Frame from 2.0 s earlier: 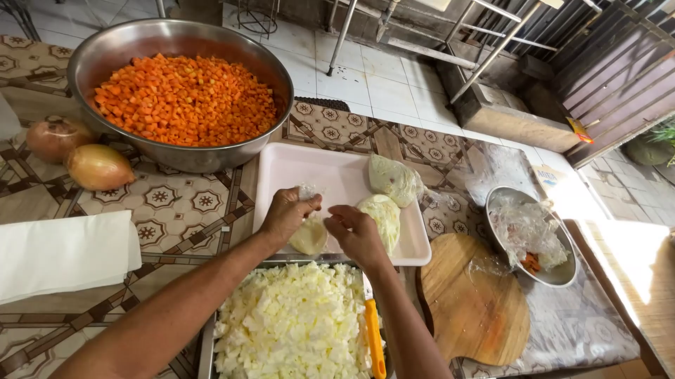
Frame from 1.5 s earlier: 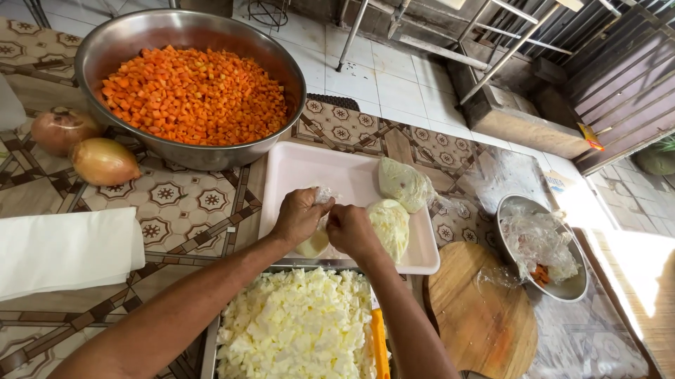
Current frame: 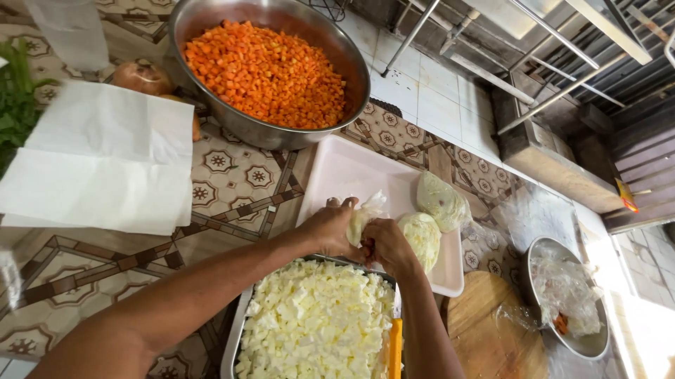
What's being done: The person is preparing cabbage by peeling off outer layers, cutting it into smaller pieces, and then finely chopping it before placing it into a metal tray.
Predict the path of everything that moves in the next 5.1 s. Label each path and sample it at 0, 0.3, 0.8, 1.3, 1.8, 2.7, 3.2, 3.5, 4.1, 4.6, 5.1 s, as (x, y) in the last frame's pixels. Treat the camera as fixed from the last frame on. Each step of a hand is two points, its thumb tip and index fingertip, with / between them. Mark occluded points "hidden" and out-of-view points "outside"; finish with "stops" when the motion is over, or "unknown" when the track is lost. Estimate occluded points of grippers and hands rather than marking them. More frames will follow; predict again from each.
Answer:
small pale cabbage chunk: (359, 225) (356, 219) (357, 222) (345, 222) (343, 228) (346, 226) (348, 232) (347, 230) (361, 239) stops
clear plastic wrap: (372, 205) (370, 207) (376, 211) (360, 185) (365, 199) (352, 180) (358, 191) (365, 188) (366, 192) (378, 201) (381, 200)
left hand: (371, 263)/(358, 205) (353, 247)/(353, 210) (352, 249)/(358, 214) (348, 232)/(351, 200) (348, 237)/(356, 206) (355, 186)/(351, 201) (370, 203)/(364, 203) (360, 203)/(360, 201) (384, 206)/(378, 204) (386, 211)/(375, 209) (397, 216)/(392, 213)
right hand: (366, 236)/(363, 238) (367, 233)/(362, 239) (378, 232)/(379, 236) (363, 208)/(355, 210) (385, 210)/(372, 215) (367, 207)/(368, 211) (376, 204)/(371, 205) (377, 200)/(375, 206) (376, 188)/(380, 195) (389, 185)/(391, 193) (390, 181)/(392, 189)

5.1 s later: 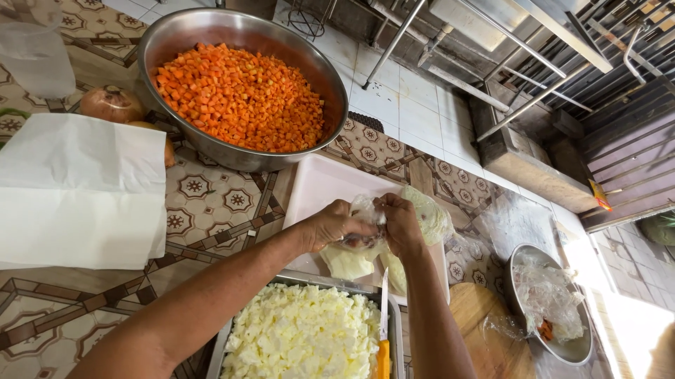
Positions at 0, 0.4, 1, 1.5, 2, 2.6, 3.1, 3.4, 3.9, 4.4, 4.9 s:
small pale cabbage chunk: (347, 262) (347, 262) (347, 262) (347, 262) (347, 262) (347, 262) (347, 262) (347, 262) (362, 252) (363, 258) (387, 342)
clear plastic wrap: (364, 219) (363, 207) (352, 214) (344, 210) (378, 199) (389, 188) (428, 221) (479, 253) (549, 296) stops
knife with yellow-orange handle: (384, 341) (384, 341) (384, 341) (384, 341) (384, 341) (384, 341) (384, 341) (384, 341) (384, 341) (380, 337) (391, 357)
left hand: (380, 235)/(375, 231) (372, 225)/(369, 222) (364, 209)/(361, 211) (344, 185)/(351, 201) (368, 180)/(386, 191) (371, 147)/(400, 156) (391, 196)/(380, 223) (364, 224)/(346, 224) (373, 286)/(365, 242) (373, 277)/(377, 250) (376, 378)/(407, 334)
right hand: (372, 198)/(375, 206) (378, 208)/(376, 209) (365, 231)/(368, 222) (387, 245)/(389, 238) (366, 236)/(375, 236) (399, 240)/(403, 226) (433, 260)/(450, 242) unknown

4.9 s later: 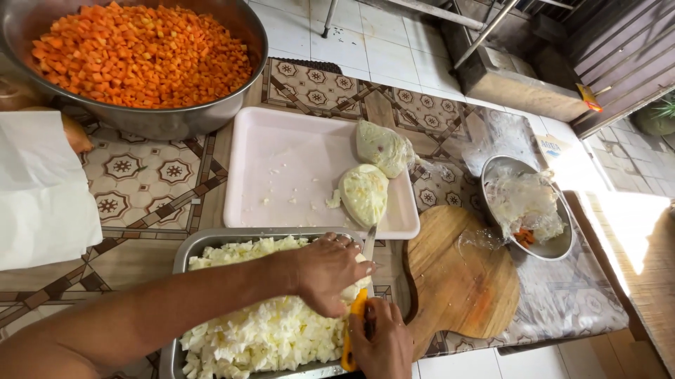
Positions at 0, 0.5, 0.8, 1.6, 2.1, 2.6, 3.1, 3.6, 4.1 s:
small pale cabbage chunk: (359, 279) (348, 270) stops
knife with yellow-orange handle: (363, 292) (365, 291) (364, 293) (390, 302) (349, 318) (347, 326) (340, 340) (345, 350) (327, 310)
small cabbage scrap: (333, 199) hidden hidden (317, 227) (310, 245) (309, 256) (308, 269) hidden hidden
left hand: (346, 314)/(376, 267) (348, 219)/(339, 191) (334, 202)/(333, 196) (311, 226)/(317, 216) (308, 253)/(314, 227) (306, 265)/(311, 232) (303, 280)/(314, 244) (285, 301)/(304, 294) (267, 263)/(276, 237)
right hand: (353, 316)/(365, 308) (353, 315)/(366, 309) (351, 314)/(366, 312) (388, 334)/(387, 330) (346, 342)/(356, 306) (343, 354)/(355, 317) (335, 375)/(349, 333) (354, 373)/(355, 335) (332, 337)/(340, 303)

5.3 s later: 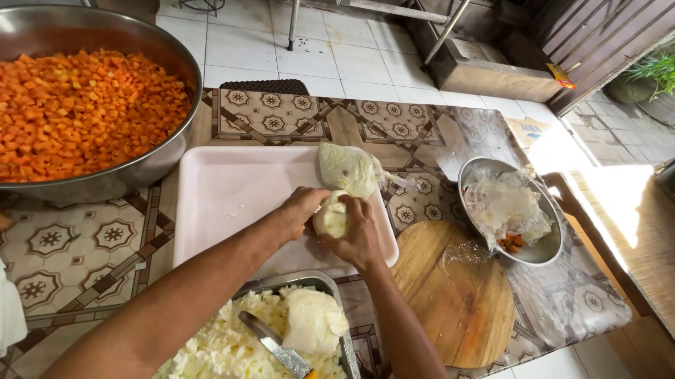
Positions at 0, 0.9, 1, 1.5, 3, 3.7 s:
yellowish cabbage wedge: (333, 216) (202, 352) (194, 361) (210, 368) hidden (454, 279)
left hand: (333, 193)/(321, 199) (158, 314)/(227, 247) (152, 327)/(228, 259) outside/(226, 297) (226, 345)/(260, 324) (292, 234)/(297, 237)
right hand: (319, 238)/(340, 198) outside/(272, 338) outside outside/(286, 337) unknown

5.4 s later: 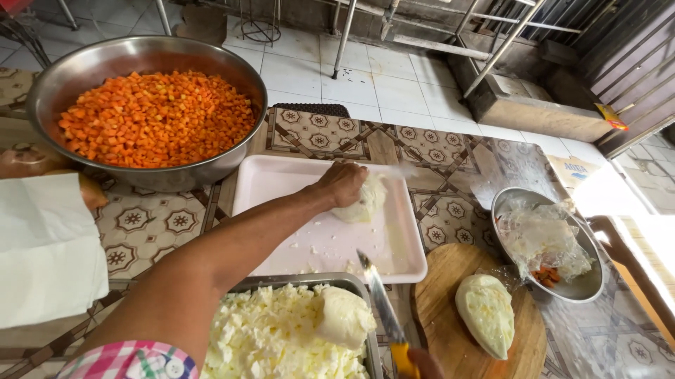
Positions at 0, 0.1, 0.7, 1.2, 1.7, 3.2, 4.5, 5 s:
greenish plastic-wrapped cabbage piece: (361, 200) (348, 208) (306, 225) (292, 243) (290, 244) (293, 230) (284, 229) (280, 230)
knife with yellow-orange handle: hidden (398, 315) (316, 279) (290, 275) (291, 243) (367, 227) (370, 224) (385, 222)
left hand: (356, 188)/(357, 187) (339, 190)/(346, 189) (295, 209)/(301, 212) (281, 214)/(289, 220) (290, 215)/(291, 221) (300, 205)/(299, 201) (271, 194)/(279, 196) (292, 254)/(303, 235)

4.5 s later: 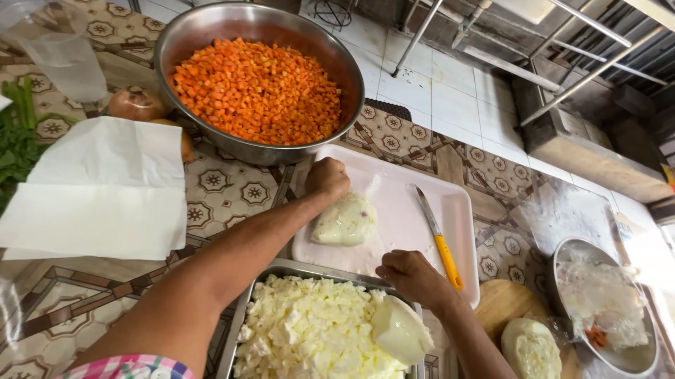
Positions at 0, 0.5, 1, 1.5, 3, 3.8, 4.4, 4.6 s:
knife with yellow-orange handle: (439, 238) (441, 236) (425, 283) (421, 278) (427, 284) (422, 282) (417, 283) (416, 284)
left hand: (338, 183)/(345, 186) (358, 249)/(370, 232) (368, 249)/(378, 215) (369, 246)/(377, 216) (368, 246)/(377, 216) (368, 245)/(377, 215) (362, 234)/(366, 218) (359, 238)/(364, 226)
right hand: (387, 271)/(388, 278) (438, 257)/(443, 247) (422, 298)/(424, 310) (416, 285)/(424, 306) (422, 292)/(435, 314) (416, 289)/(428, 310) (412, 292)/(412, 308) (409, 293)/(431, 313)

